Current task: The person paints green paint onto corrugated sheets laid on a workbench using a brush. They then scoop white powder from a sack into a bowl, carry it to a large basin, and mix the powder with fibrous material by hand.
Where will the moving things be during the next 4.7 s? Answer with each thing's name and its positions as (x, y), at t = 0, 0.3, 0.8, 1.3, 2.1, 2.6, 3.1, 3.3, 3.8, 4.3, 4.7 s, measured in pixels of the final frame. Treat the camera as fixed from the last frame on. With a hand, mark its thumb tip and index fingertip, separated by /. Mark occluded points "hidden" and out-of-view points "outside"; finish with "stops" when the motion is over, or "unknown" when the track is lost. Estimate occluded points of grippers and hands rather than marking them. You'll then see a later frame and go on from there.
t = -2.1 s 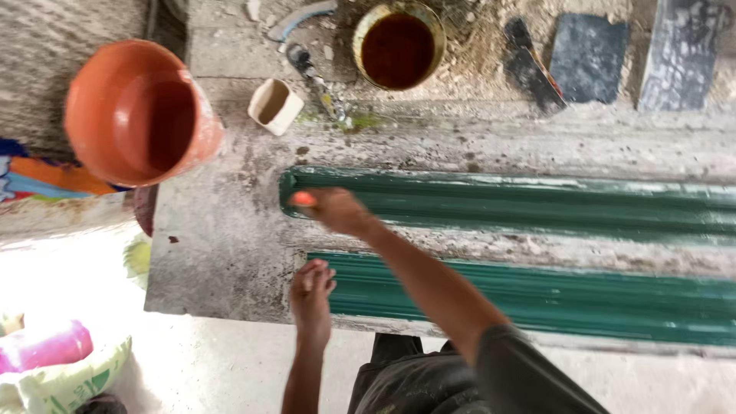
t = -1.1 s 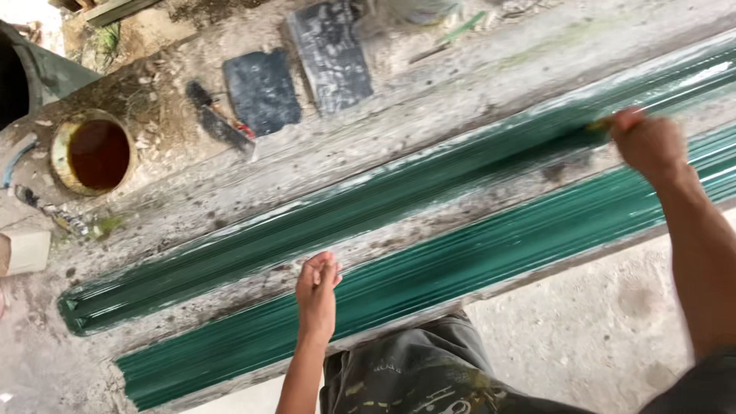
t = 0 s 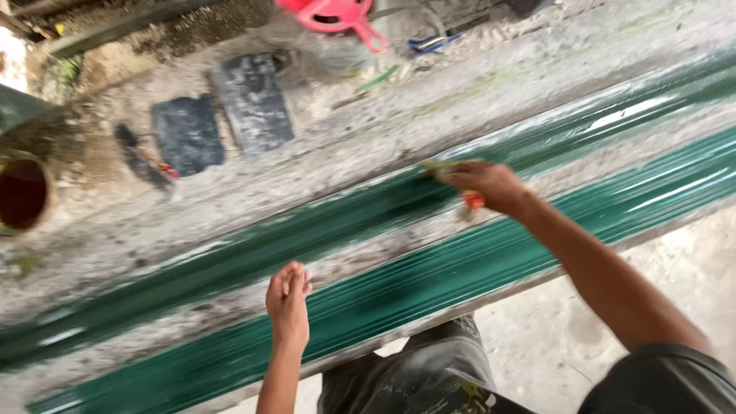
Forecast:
paintbrush with red-tipped handle: (454, 183) (626, 122) (449, 163) (583, 158) (251, 247) (497, 192) outside outside (548, 138) outside (641, 66)
left hand: (296, 271)/(296, 267) (405, 232)/(399, 230) (403, 240)/(399, 238) (383, 268)/(379, 264) (324, 322)/(320, 316) (384, 265)/(381, 261) (556, 193)/(546, 194) (550, 198)/(536, 198) (547, 213)/(531, 210) (583, 179)/(570, 178) (549, 199)/(538, 196)
right hand: (472, 193)/(442, 176) (634, 138)/(613, 116) (446, 173)/(447, 171) (603, 167)/(573, 151) (250, 256)/(241, 250) (518, 203)/(489, 190) outside outside (558, 145)/(548, 137) outside (640, 78)/(627, 74)

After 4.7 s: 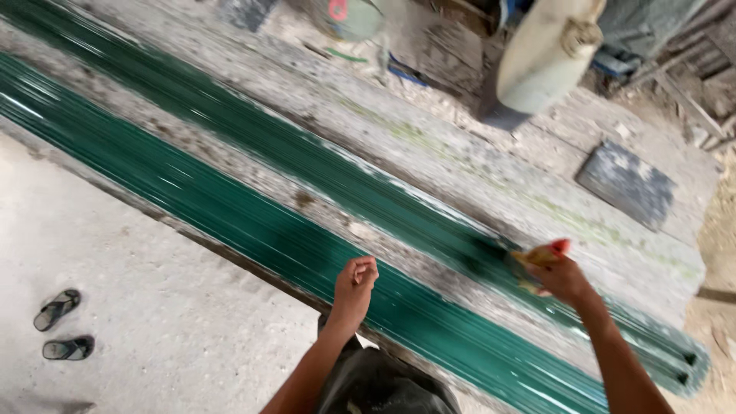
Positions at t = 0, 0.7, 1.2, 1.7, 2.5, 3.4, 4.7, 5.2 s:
paintbrush with red-tipped handle: (538, 260) (410, 225) (685, 367) (686, 349) (544, 276) (596, 323) (419, 199) (436, 251)
left hand: (373, 265)/(375, 260) (302, 274)/(306, 269) (455, 315)/(450, 309) (455, 327)/(450, 319) (454, 312)/(449, 304) (460, 313)/(456, 306) (355, 299)/(357, 294) (329, 300)/(331, 295)
right hand: (529, 266)/(528, 258) (415, 239)/(408, 221) (682, 372)/(678, 359) (677, 355)/(675, 343) (538, 282)/(540, 275) (597, 331)/(595, 323) (416, 212)/(412, 198) (441, 270)/(434, 245)

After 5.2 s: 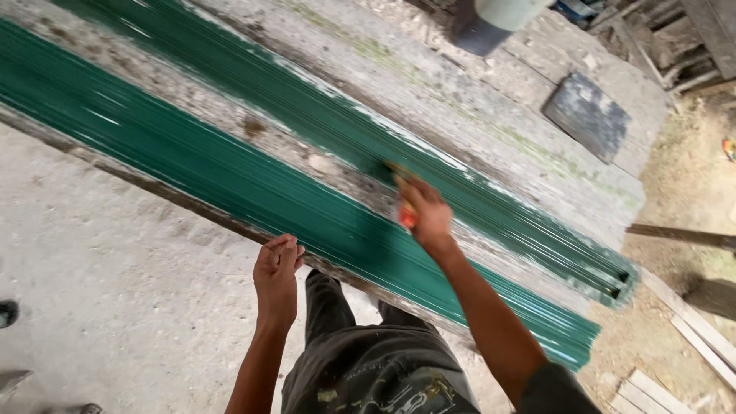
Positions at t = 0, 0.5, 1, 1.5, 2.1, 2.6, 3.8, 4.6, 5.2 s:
paintbrush with red-tipped handle: (404, 193) (629, 299) (617, 277) (521, 229) (642, 277) (491, 220) (624, 280) (542, 217) (337, 75)
left hand: (291, 245)/(293, 240) (419, 268)/(413, 261) (441, 279)/(434, 273) (404, 276)/(401, 269) (386, 264)/(383, 258) (429, 270)/(424, 262) (417, 271)/(411, 263) (375, 260)/(371, 250) (122, 215)/(134, 211)
right hand: (408, 213)/(401, 186) (615, 301)/(618, 296) (611, 283)/(609, 276) (514, 239)/(514, 228) (632, 271)/(639, 261) (495, 217)/(497, 214) (622, 288)/(619, 277) (538, 226)/(530, 215) (334, 84)/(343, 78)

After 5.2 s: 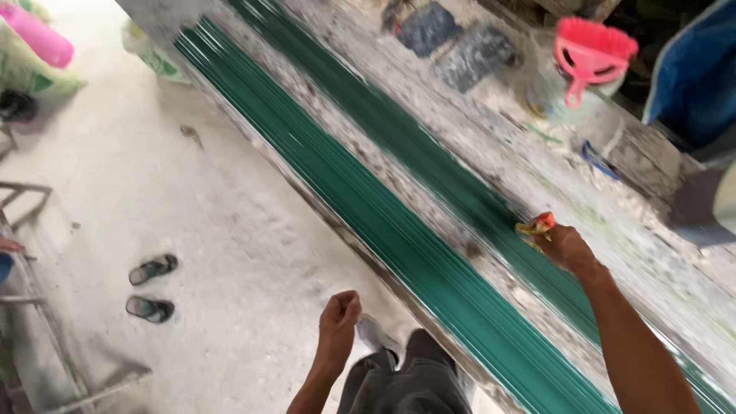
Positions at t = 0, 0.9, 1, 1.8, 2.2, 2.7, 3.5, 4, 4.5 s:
paintbrush with red-tipped handle: (535, 228) (352, 74) (355, 75) (235, 23) (322, 106) (480, 261) (254, 35) (272, 27) (415, 183)
left hand: (353, 299)/(355, 295) (191, 130)/(201, 135) (191, 121)/(200, 125) (168, 34)/(175, 41) (215, 52)/(222, 60) (271, 102)/(275, 106) (176, 48)/(183, 55) (184, 53)/(191, 59) (266, 91)/(272, 95)
right hand: (532, 235)/(537, 230) (348, 80)/(350, 73) (350, 84)/(353, 75) (233, 29)/(232, 18) (319, 121)/(316, 93) (474, 277)/(490, 253) (256, 23)/(259, 30) (264, 21)/(269, 24) (402, 180)/(412, 182)

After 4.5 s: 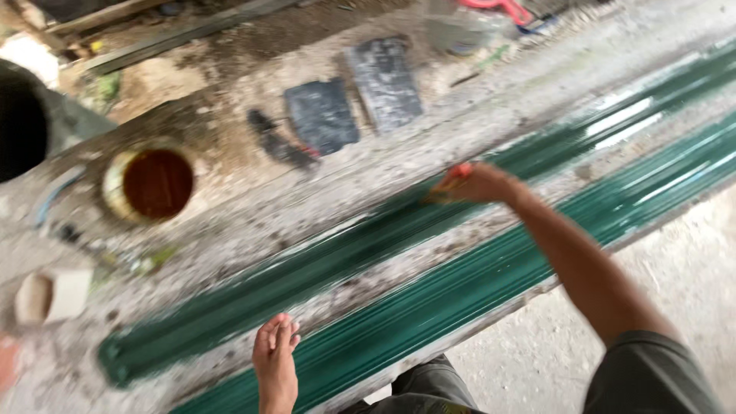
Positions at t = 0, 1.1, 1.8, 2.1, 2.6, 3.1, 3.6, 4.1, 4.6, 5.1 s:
paintbrush with red-tipped handle: (449, 184) (191, 332) (228, 294) (456, 199) (487, 267) (188, 410) (383, 306) (284, 347) (215, 380) (215, 409)
left hand: (283, 324)/(283, 318) outside outside (251, 366)/(248, 359) (233, 374)/(233, 366) outside outside outside outside outside
right hand: (442, 197)/(440, 187) (180, 330)/(185, 324) (225, 306)/(230, 295) (451, 203)/(448, 198) (480, 276)/(490, 264) outside/(183, 404) (383, 306)/(380, 303) (278, 361)/(280, 346) (205, 391)/(204, 382) (222, 413)/(224, 407)

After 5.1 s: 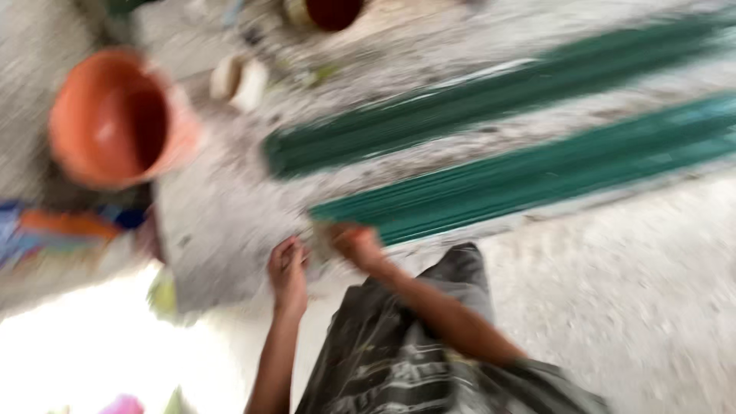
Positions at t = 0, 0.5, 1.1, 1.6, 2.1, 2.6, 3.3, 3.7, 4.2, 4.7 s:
paintbrush with red-tipped handle: (337, 235) (520, 196) outside outside outside outside outside outside outside outside
left hand: (294, 245)/(293, 240) (378, 198)/(377, 196) (560, 161)/(551, 160) (682, 158)/(668, 155) outside outside outside outside outside outside
right hand: (342, 239)/(344, 236) (510, 196)/(512, 189) outside outside outside outside outside outside outside outside

